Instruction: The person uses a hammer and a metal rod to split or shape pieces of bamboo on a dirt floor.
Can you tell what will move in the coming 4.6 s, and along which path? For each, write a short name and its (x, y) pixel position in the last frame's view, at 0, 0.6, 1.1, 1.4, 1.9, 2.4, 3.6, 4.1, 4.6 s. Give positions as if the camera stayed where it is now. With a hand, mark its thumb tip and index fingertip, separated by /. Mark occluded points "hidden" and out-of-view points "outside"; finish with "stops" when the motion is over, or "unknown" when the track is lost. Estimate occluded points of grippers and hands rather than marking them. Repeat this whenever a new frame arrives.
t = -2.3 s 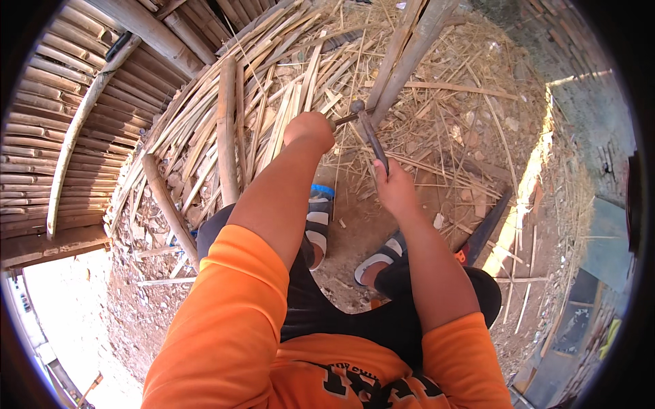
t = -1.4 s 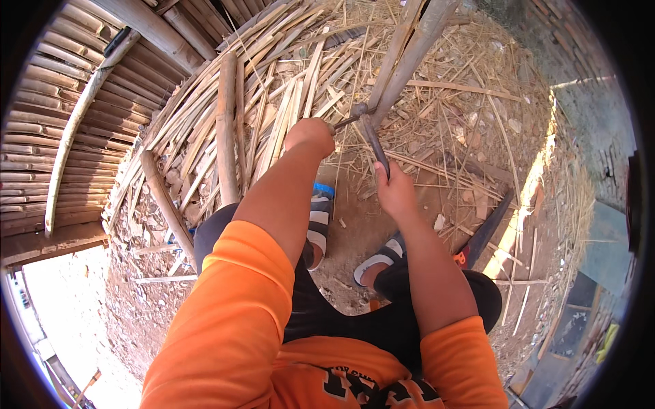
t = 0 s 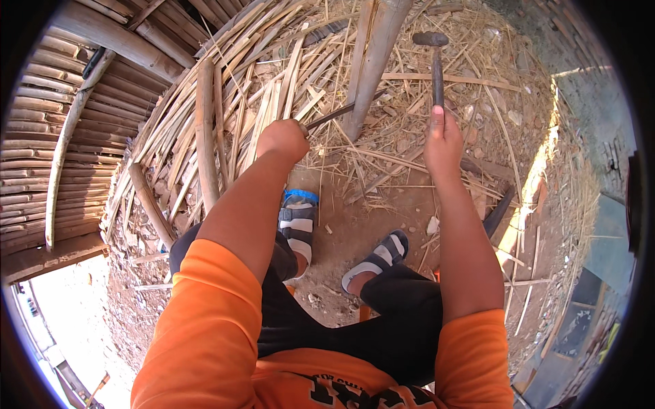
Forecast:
hammer with dark handle: (437, 74) (454, 73) (423, 90) (439, 68) (465, 65) (457, 68) (418, 103) (429, 87) (449, 78)
right hand: (434, 106)/(427, 125) (435, 104)/(428, 119) (416, 120)/(416, 135) (433, 101)/(430, 117) (447, 97)/(439, 111) (434, 102)/(427, 117) (420, 128)/(420, 144) (426, 117)/(425, 128) (440, 111)/(434, 123)

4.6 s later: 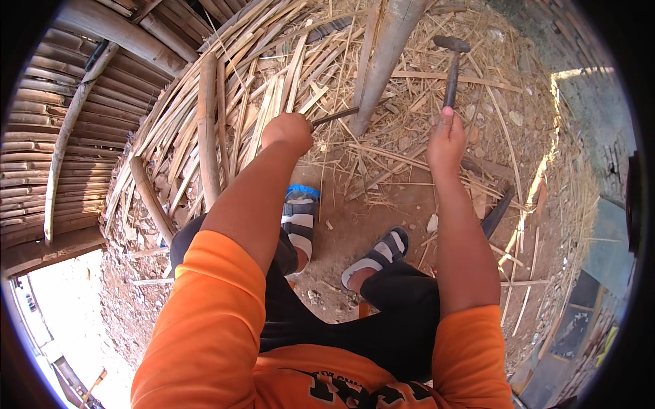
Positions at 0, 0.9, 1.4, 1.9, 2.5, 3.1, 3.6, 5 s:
hammer with dark handle: (452, 77) (430, 87) (444, 83) (446, 82) (449, 88) (399, 120) (405, 113) (490, 113)
metal blade with wooden handle: (335, 116) (335, 116) (335, 115) (333, 116) (328, 113) (338, 117) (335, 117) (353, 96)
partly split bamboo pole: (385, 60) (381, 64) (378, 64) (374, 64) (363, 64) (376, 60) (374, 65) (381, 56)
right hand: (444, 109)/(437, 120) (427, 116)/(423, 131) (438, 113)/(431, 124) (436, 111)/(428, 124) (430, 113)/(422, 128) (400, 140)/(403, 156) (408, 135)/(408, 152) (490, 149)/(473, 170)

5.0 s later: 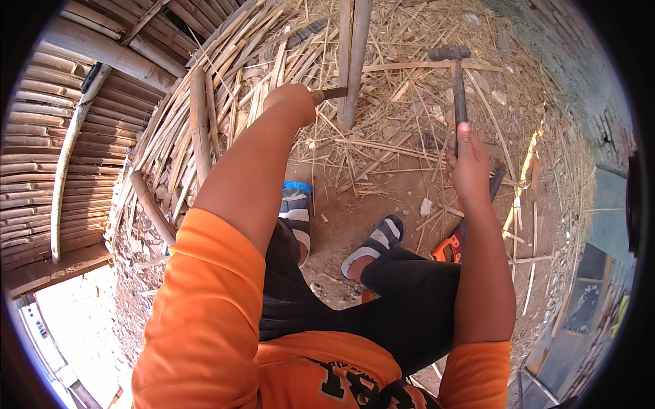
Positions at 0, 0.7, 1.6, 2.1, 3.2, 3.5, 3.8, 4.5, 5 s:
hammer with dark handle: (458, 90) (350, 135) (358, 118) (354, 116) (398, 92) (370, 111) (364, 124) (388, 88) (398, 91)
metal blade with wooden handle: (332, 93) (343, 98) (333, 104) stops
partly split bamboo pole: (353, 53) (388, 48) (381, 52) (407, 53) (388, 52) (403, 51) (395, 51) (380, 58) (381, 60)
left hand: (308, 111)/(296, 108) (310, 111)/(304, 108) (300, 116)/(298, 113) (311, 119)/(309, 117) (310, 118)/(303, 117) (308, 123)/(306, 118) (310, 121)/(304, 120) (300, 125)/(298, 123) (307, 129)/(296, 125)
right hand: (463, 124)/(450, 146) (362, 156)/(370, 169) (363, 141)/(364, 154) (360, 139)/(363, 155) (391, 126)/(381, 141) (371, 140)/(369, 154) (366, 147)/(368, 159) (380, 124)/(372, 133) (386, 125)/(377, 135)

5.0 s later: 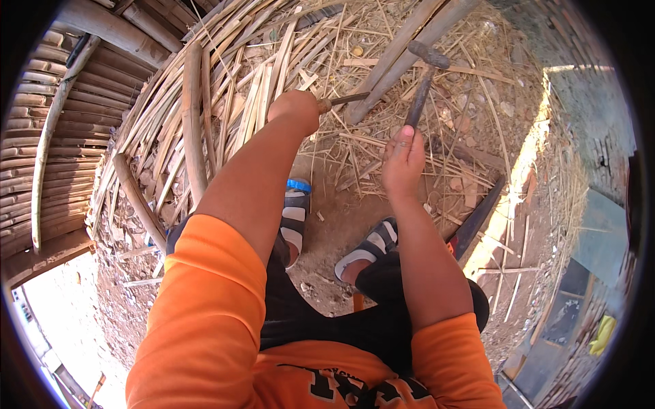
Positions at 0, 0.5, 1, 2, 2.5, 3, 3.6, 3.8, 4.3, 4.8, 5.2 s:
hammer with dark handle: (421, 93) (436, 95) (427, 100) (479, 117) (470, 110) (569, 131) (568, 137) (550, 136) (548, 138) (535, 143) (535, 136)
metal blade with wooden handle: (346, 98) (349, 100) (359, 107) (364, 157) (367, 138) (366, 23) (355, 46) (393, 75) (412, 114) (413, 124) (399, 112)
partly split bamboo pole: (402, 55) (406, 56) (419, 61) (403, 178) (407, 166) (448, 55) (439, 10) (472, 33) (484, 49) (486, 51) (465, 32)
left hand: (312, 121)/(300, 114) (314, 120)/(306, 116) (329, 134)/(324, 128) (341, 186)/(336, 170) (336, 165)/(332, 158) (279, 83)/(270, 66) (316, 163)/(289, 126) (353, 171)/(337, 161) (375, 212)/(374, 196) (397, 212)/(386, 202) (386, 201)/(378, 198)
right hand: (404, 128)/(390, 136) (410, 127)/(396, 137) (417, 134)/(402, 146) (483, 147)/(466, 163) (474, 147)/(464, 163) (548, 167)/(535, 164) (537, 193)/(517, 176) (518, 189)/(510, 175) (517, 181)/(521, 161) (509, 200)/(520, 169) (504, 205)/(515, 166)

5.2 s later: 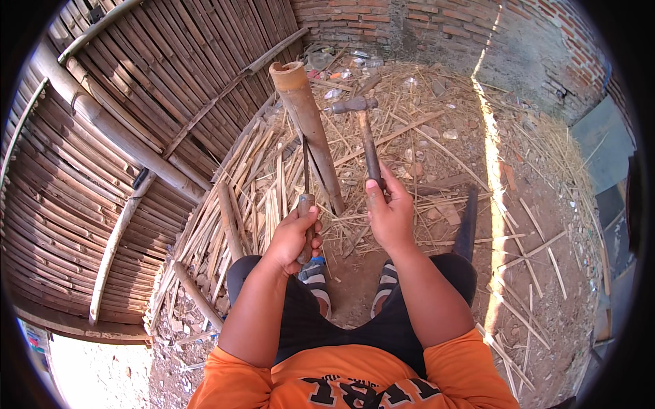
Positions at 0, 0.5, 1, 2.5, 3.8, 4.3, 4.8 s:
hammer with dark handle: (368, 143) (410, 135) (359, 151) (350, 149) (394, 131) (348, 146) (394, 129)
partly split bamboo pole: (312, 133) (316, 136) (308, 137) (300, 139) (300, 141) (300, 139) (300, 127)
right hand: (372, 181)/(379, 163) (387, 175)/(395, 160) (366, 187)/(376, 168) (357, 186)/(365, 167) (379, 168)/(383, 153) (358, 190)/(364, 163) (393, 178)/(405, 151)

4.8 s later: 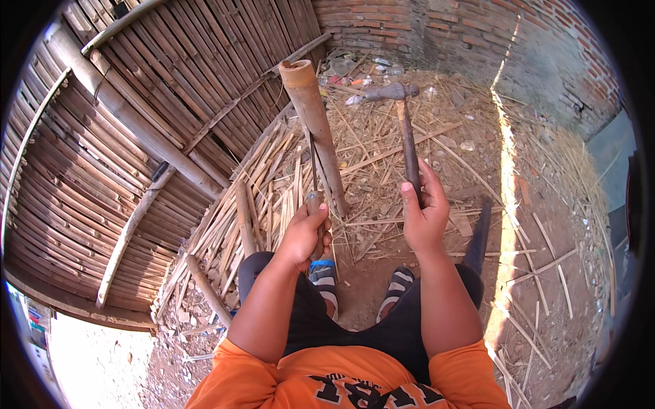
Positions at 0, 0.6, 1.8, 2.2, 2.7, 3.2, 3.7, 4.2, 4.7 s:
hammer with dark handle: (407, 137) (435, 142) (393, 202) (368, 236) (356, 244) (370, 243) (365, 256) (393, 217) (370, 253)
metal blade with wooden handle: (313, 171) (336, 161) (334, 229) (332, 238) (327, 234) (325, 235) (323, 238) (324, 237) (331, 242)
partly split bamboo pole: (318, 131) (338, 127) (322, 209) (316, 216) (312, 213) (308, 211) (310, 214) (313, 217) (304, 218)
left hand: (325, 204)/(326, 212) (329, 202)/(315, 199) (321, 248)/(310, 242) (315, 250)/(312, 248) (311, 248)/(306, 245) (311, 248)/(304, 244) (303, 249)/(304, 246) (306, 248)/(303, 246) (322, 252)/(320, 252)
right hand: (405, 184)/(418, 159) (442, 187)/(444, 166) (399, 218)/(405, 212) (383, 247)/(386, 239) (375, 250)/(378, 244) (393, 238)/(391, 232) (380, 257)/(381, 252) (405, 228)/(408, 223) (385, 254)/(388, 249)

